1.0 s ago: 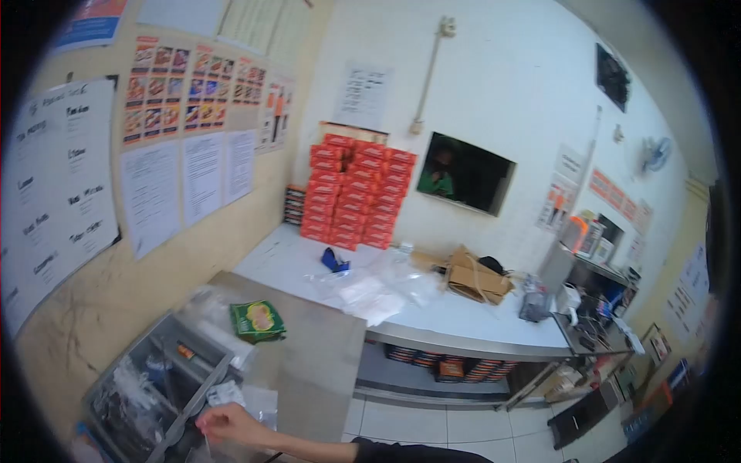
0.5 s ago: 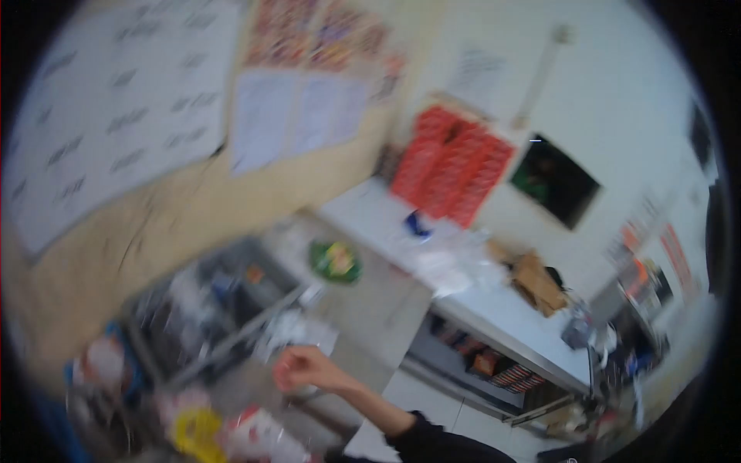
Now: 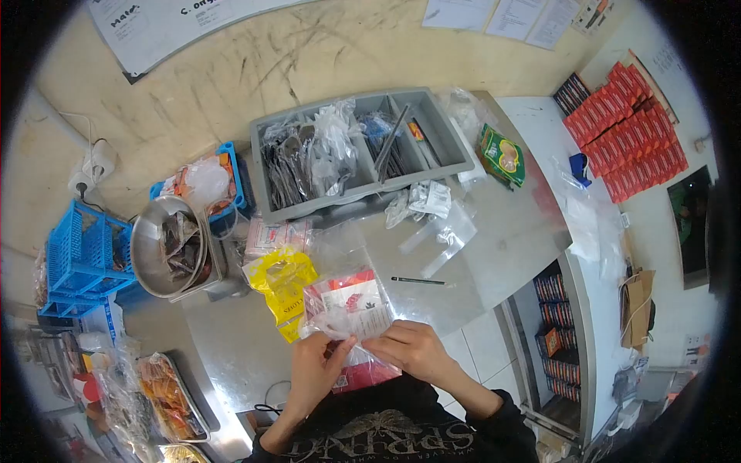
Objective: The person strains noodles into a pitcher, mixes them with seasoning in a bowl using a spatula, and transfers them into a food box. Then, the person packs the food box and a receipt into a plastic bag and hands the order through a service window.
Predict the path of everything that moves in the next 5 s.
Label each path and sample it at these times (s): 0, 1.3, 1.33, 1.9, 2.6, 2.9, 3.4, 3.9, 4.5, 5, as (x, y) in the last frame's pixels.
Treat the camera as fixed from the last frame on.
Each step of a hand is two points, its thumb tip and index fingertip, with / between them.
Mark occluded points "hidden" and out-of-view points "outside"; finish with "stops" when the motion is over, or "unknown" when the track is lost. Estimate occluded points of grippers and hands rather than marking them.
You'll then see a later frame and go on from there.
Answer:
clear plastic bag with red food boxes and receipt: (351, 324) (355, 326) (355, 326) (351, 322) (355, 323) (353, 328) (339, 325) (333, 327) (372, 316) (372, 300)
left hand: (350, 342)/(344, 341) (345, 342)/(346, 337) (344, 342)/(346, 336) (348, 340)/(348, 333) (345, 342)/(345, 338) (335, 342)/(327, 329) (275, 366)/(282, 360) (276, 374)/(273, 363) (377, 393)/(373, 373) (385, 333)/(372, 315)
right hand: (374, 353)/(373, 345) (358, 366)/(366, 363) (359, 366)/(367, 362) (368, 341)/(366, 330) (375, 345)/(379, 347) (428, 353)/(429, 342) (353, 389)/(360, 385) (346, 392)/(355, 388) (431, 330)/(420, 329) (393, 335)/(386, 335)

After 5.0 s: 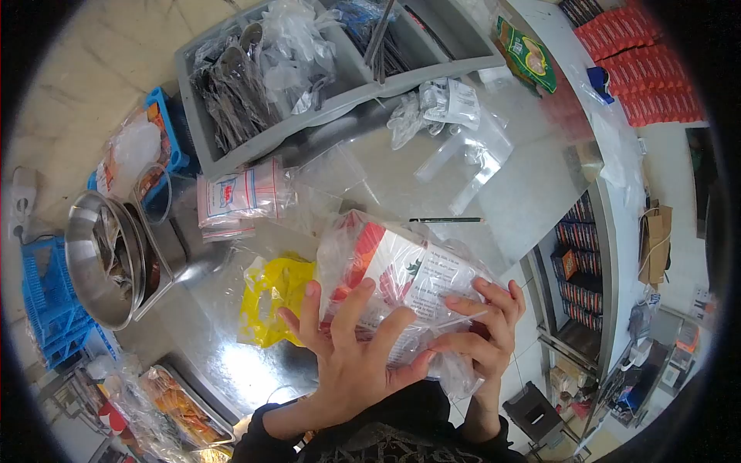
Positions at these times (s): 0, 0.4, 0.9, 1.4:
clear plastic bag with red food boxes and receipt: (399, 289) (409, 311) (570, 384) (691, 320)
yellow plastic bag: (276, 299) (276, 299) (314, 329) outside
left hand: (430, 349)/(404, 319) (383, 334)/(352, 303) (350, 331)/(322, 317) (659, 334)/(663, 296)
right hand: (439, 338)/(430, 344) (457, 356)/(434, 351) (641, 325)/(625, 338) unknown

